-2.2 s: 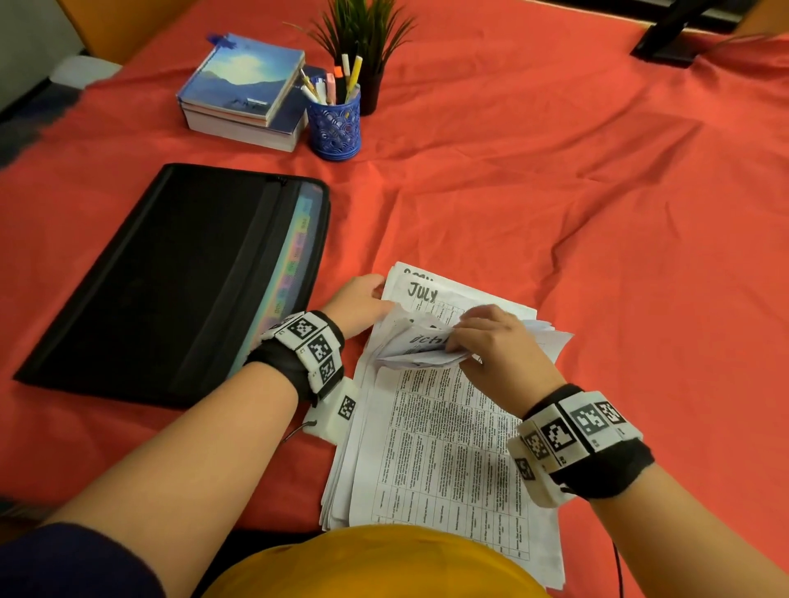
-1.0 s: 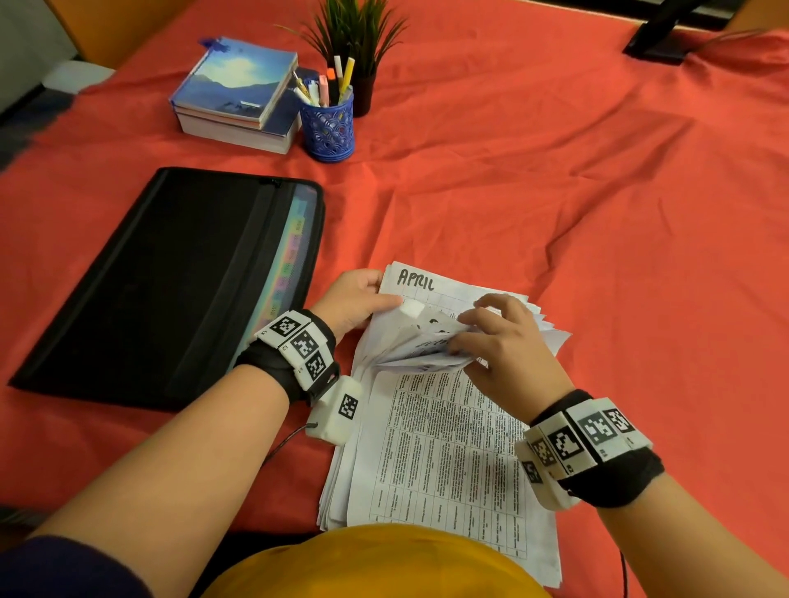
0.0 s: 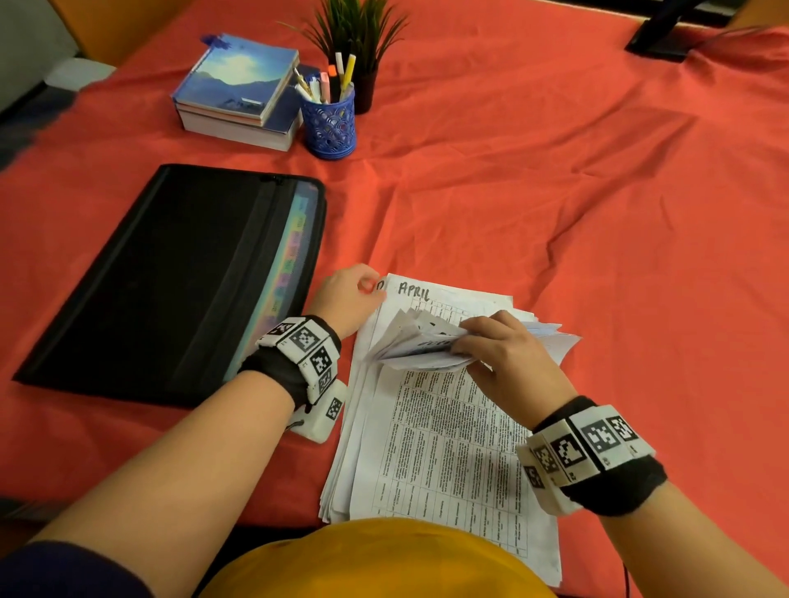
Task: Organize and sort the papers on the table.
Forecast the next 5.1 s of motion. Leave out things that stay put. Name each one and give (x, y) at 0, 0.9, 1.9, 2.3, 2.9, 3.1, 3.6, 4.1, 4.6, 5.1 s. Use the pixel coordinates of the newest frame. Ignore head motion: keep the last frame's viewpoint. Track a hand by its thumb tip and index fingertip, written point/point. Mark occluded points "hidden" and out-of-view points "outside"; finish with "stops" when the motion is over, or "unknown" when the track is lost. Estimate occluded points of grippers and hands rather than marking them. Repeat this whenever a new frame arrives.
printed sheet labeled February: hidden hidden hidden hidden hidden hidden (454, 303) (440, 305) (453, 301) (299, 200)
left hand: (381, 290)/(378, 276) (402, 311)/(410, 298) (385, 305)/(378, 288) (402, 299)/(410, 273) (412, 302)/(417, 282) (400, 300)/(407, 281) (405, 301)/(406, 274) (402, 309)/(380, 248) (389, 311)/(386, 318) (202, 132)/(202, 117)
right hand: (473, 365)/(454, 356) (481, 371)/(463, 360) (481, 376)/(460, 369) (489, 368)/(472, 369) (487, 368)/(465, 360) (488, 369)/(468, 363) (490, 366)/(468, 358) (490, 370)/(470, 364) (499, 364)/(474, 360) (459, 350)/(452, 341)

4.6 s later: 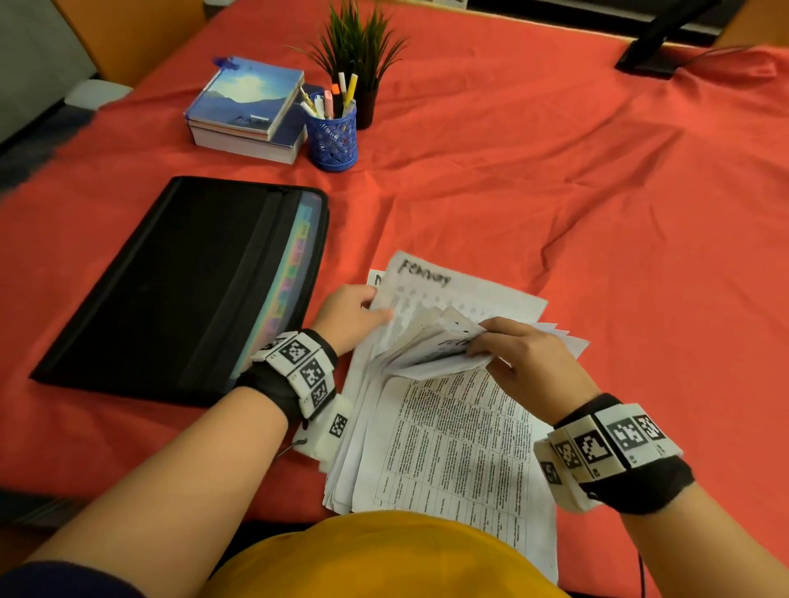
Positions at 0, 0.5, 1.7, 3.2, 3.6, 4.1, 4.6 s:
stack of printed papers: (446, 422) (442, 421) (439, 404) (435, 403) (438, 409) stops
printed sheet labeled February: (450, 302) (304, 206) hidden hidden hidden hidden hidden
left hand: (389, 312)/(386, 318) (217, 144)/(217, 130) (389, 319)/(400, 319) (381, 329)/(370, 318) (373, 329)/(363, 311) (365, 310)/(375, 301) (405, 300)/(409, 286)
right hand: (494, 360)/(470, 356) (456, 349)/(449, 341) (468, 294)/(472, 286) (522, 386)/(528, 376) (497, 345)/(513, 309) (445, 334)/(440, 330) (461, 325)/(458, 321)

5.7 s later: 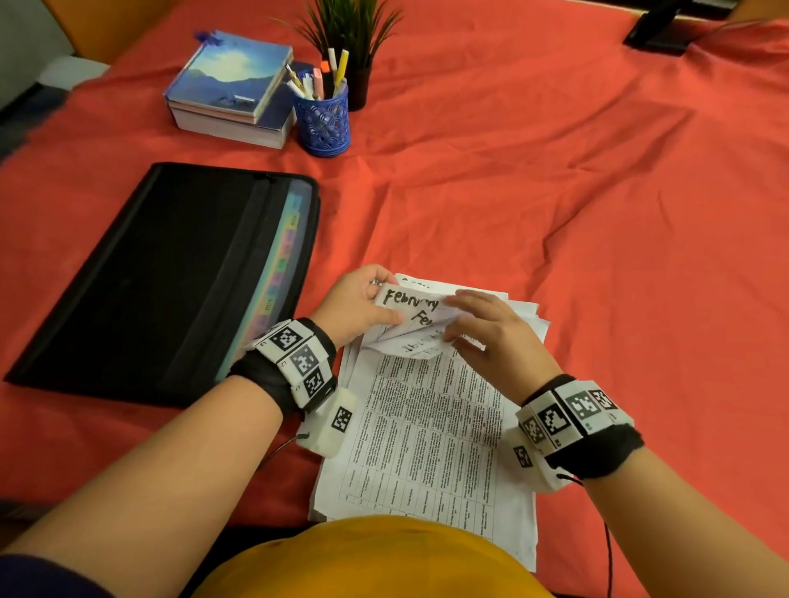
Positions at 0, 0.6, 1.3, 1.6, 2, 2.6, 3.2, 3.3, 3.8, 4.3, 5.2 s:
printed sheets labeled March: hidden hidden hidden hidden hidden (420, 297) (427, 296) (429, 296) (386, 282) (388, 281) (393, 280)
left hand: (400, 322)/(398, 290) (395, 312)/(405, 306) (393, 323)/(400, 298) (394, 311)/(402, 276) (389, 315)/(399, 291) (374, 308)/(363, 280) (385, 320)/(398, 303) (373, 309)/(383, 286) (390, 303)/(380, 278) (378, 300)/(382, 286) (395, 305)/(398, 309)
right hand: (452, 337)/(451, 342) (469, 370)/(457, 362) (453, 368)/(440, 352) (452, 360)/(437, 349) (464, 358)/(438, 349) (469, 357)/(438, 350) (467, 357)/(443, 355) (467, 360)/(442, 355) (470, 362)/(438, 353) (462, 358)/(436, 350) (469, 368)/(445, 354)

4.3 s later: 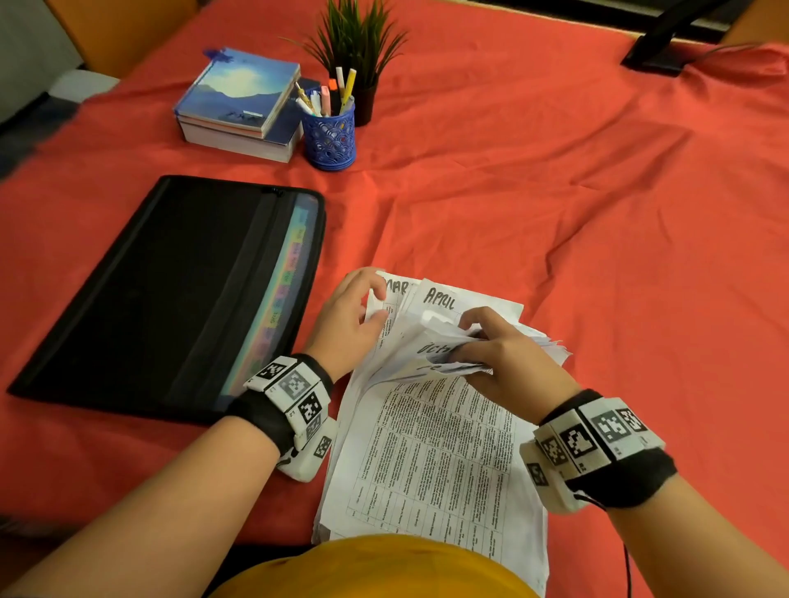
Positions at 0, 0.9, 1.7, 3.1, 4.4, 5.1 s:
stack of printed papers: (438, 432) (438, 432) (440, 432) (550, 568) (436, 430) (438, 432)
printed sheets labeled March: (394, 296) (399, 295) (442, 310) (450, 326) hidden hidden
left hand: (384, 315)/(389, 302) (401, 320)/(403, 323) (392, 318)/(401, 314) (381, 253)/(389, 244) (358, 321)/(383, 315) (390, 336)/(394, 322)
right hand: (468, 374)/(442, 366) (475, 383)/(451, 370) (483, 374)/(453, 367) (652, 460)/(613, 424) (453, 345)/(444, 341) (461, 369)/(449, 359)

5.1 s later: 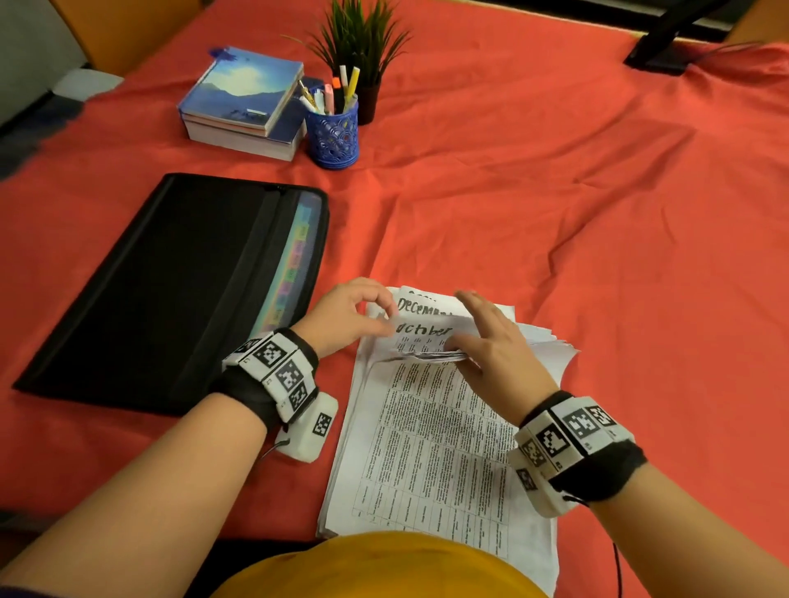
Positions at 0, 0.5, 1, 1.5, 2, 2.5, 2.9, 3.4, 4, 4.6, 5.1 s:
stack of printed papers: (441, 429) (441, 430) (440, 430) (441, 431) (443, 430) (444, 431) (443, 432) (444, 435) (447, 435) (442, 428) (538, 523)
printed sheets labeled April: hidden hidden hidden (452, 305) (446, 306) (438, 308) (443, 310) (448, 312) (445, 305) (327, 177) (415, 291)
left hand: (393, 333)/(397, 319) (396, 310)/(394, 289) (385, 332)/(394, 322) (398, 329)/(409, 308) (400, 322)/(409, 298) (397, 321)/(391, 285) (404, 320)/(405, 299) (408, 328)/(401, 300) (383, 335)/(392, 335) (236, 96)/(224, 97) (339, 227)/(347, 192)
right hand: (464, 367)/(452, 356) (471, 369)/(451, 361) (472, 369)/(450, 356) (480, 371)/(457, 360) (479, 373)/(459, 358) (483, 374)/(462, 364) (485, 376)/(458, 366) (495, 378)/(466, 367) (482, 360)/(463, 355) (460, 343)/(453, 331) (689, 432)/(623, 370)

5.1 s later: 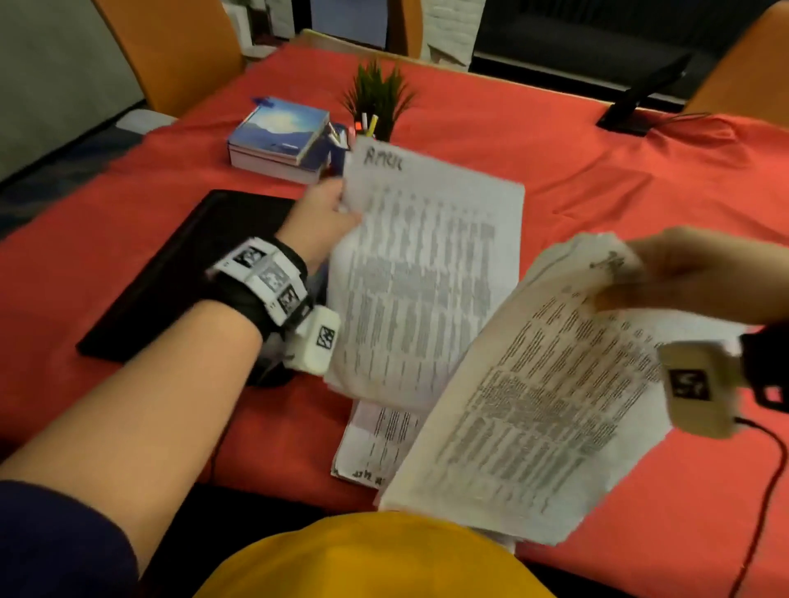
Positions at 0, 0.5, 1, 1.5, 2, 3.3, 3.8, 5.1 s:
stack of printed papers: (512, 407) (450, 406) (439, 396) (434, 398) (432, 401) (434, 412) stops
printed sheets labeled April: (422, 274) (409, 299) hidden hidden hidden hidden hidden hidden
left hand: (366, 220)/(373, 194) (405, 323)/(408, 322) (396, 326)/(399, 298) (367, 307)/(387, 303) (397, 313)/(400, 303) (402, 315)/(408, 304) (412, 315)/(415, 296) (406, 305)/(415, 296)
right hand: (600, 314)/(570, 302) (476, 328)/(464, 312) (456, 321)/(460, 278) (463, 345)/(455, 341) (463, 352)/(451, 343) (453, 351)/(441, 339) (458, 345)/(445, 335) (455, 344)/(441, 346)

